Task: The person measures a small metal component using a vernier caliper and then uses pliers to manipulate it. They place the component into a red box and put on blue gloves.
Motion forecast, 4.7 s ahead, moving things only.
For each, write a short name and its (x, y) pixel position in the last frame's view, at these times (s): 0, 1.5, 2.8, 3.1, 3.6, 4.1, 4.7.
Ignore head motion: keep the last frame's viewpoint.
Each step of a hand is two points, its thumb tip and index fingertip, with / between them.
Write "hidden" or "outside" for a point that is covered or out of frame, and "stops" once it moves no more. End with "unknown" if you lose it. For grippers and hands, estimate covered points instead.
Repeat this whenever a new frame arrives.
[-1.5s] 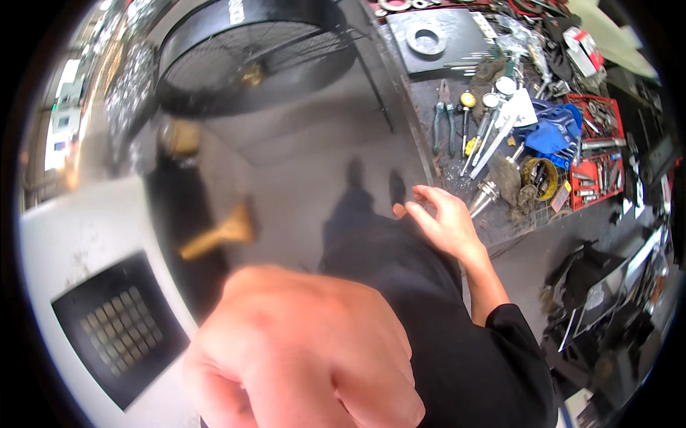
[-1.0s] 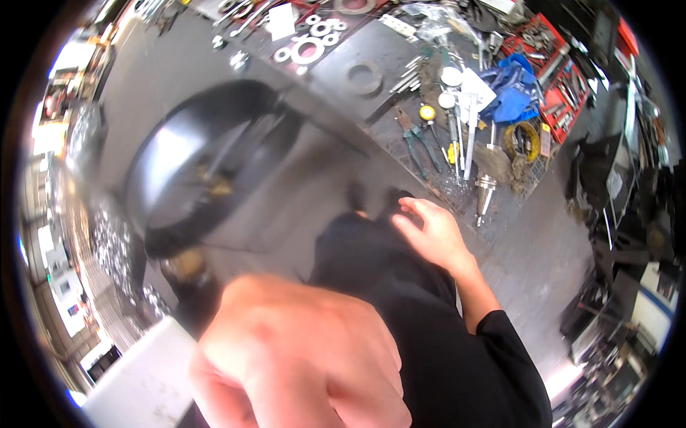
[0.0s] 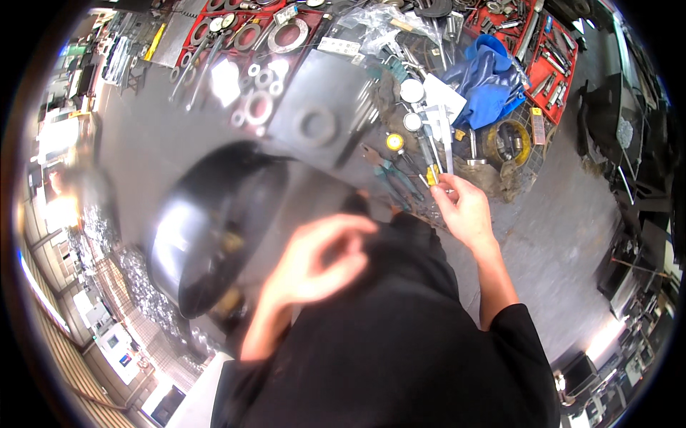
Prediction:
blue work glove: (490, 96) (519, 89) (485, 105) (484, 116) (385, 135) (403, 102) (385, 141)
left hand: (358, 260)/(364, 231) (374, 148)/(393, 145) (356, 165)/(353, 146) (383, 163)/(389, 142) (367, 117)/(386, 114) (420, 166)/(424, 127) (355, 99)/(387, 102)
right hand: (434, 190)/(441, 179) (549, 94)/(543, 94) (511, 108)/(510, 102) (517, 121)/(509, 109) (539, 153)/(447, 99) (502, 142)/(422, 101) (447, 163)/(432, 121)

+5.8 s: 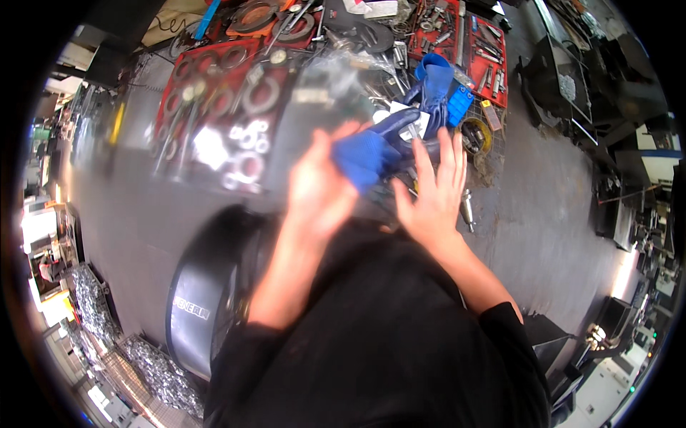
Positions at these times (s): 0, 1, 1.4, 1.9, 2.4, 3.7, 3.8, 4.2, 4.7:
blue work glove: (372, 151) (387, 187) (426, 174) (417, 167) (420, 146) (457, 108) (472, 104) (481, 159) (448, 198)
blue work glove: (434, 89) (434, 89) (434, 89) (434, 89) (434, 89) (443, 76) (452, 78) (419, 135) (387, 193)
left hand: (316, 130)/(360, 125) (380, 190)/(379, 175) (422, 217)/(417, 205) (426, 212)/(428, 203) (432, 219)/(432, 211) (370, 213)/(371, 202) (363, 208)/(363, 198) (356, 154)/(348, 123) (353, 189)/(350, 181)
right hand: (389, 179)/(415, 142) (403, 196)/(403, 193) (450, 168)/(433, 161) (432, 167)/(423, 149) (432, 131)/(405, 112) (442, 86)/(447, 88) (459, 83)/(460, 80) (459, 123)/(450, 114) (423, 180)/(416, 170)

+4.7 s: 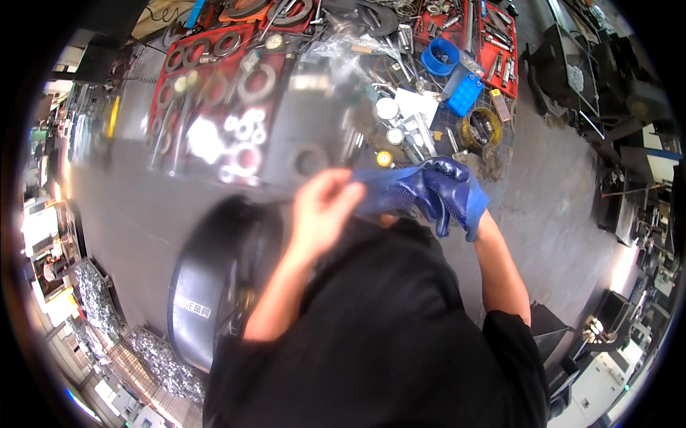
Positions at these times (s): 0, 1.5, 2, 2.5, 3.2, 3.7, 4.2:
blue work glove: (456, 195) (355, 246) (353, 248) (350, 252) (425, 191) (422, 186) (523, 288)
blue work glove: (392, 190) (339, 185) (324, 187) (327, 187) (285, 193) (305, 190) (478, 216)
yellow dial indicator: (385, 159) (385, 159) (385, 159) (385, 159) (385, 159) (390, 157) (546, 259)
left hand: (355, 186)/(351, 176) (315, 190)/(323, 177) (328, 168)/(339, 150) (313, 149)/(348, 135) (287, 161)/(303, 149) (319, 169)/(328, 155) (498, 222)/(505, 208)
right hand: (430, 175)/(422, 164) (328, 250)/(322, 239) (330, 256)/(316, 241) (329, 265)/(313, 255) (404, 184)/(408, 184) (405, 178)/(404, 176) (523, 270)/(523, 264)

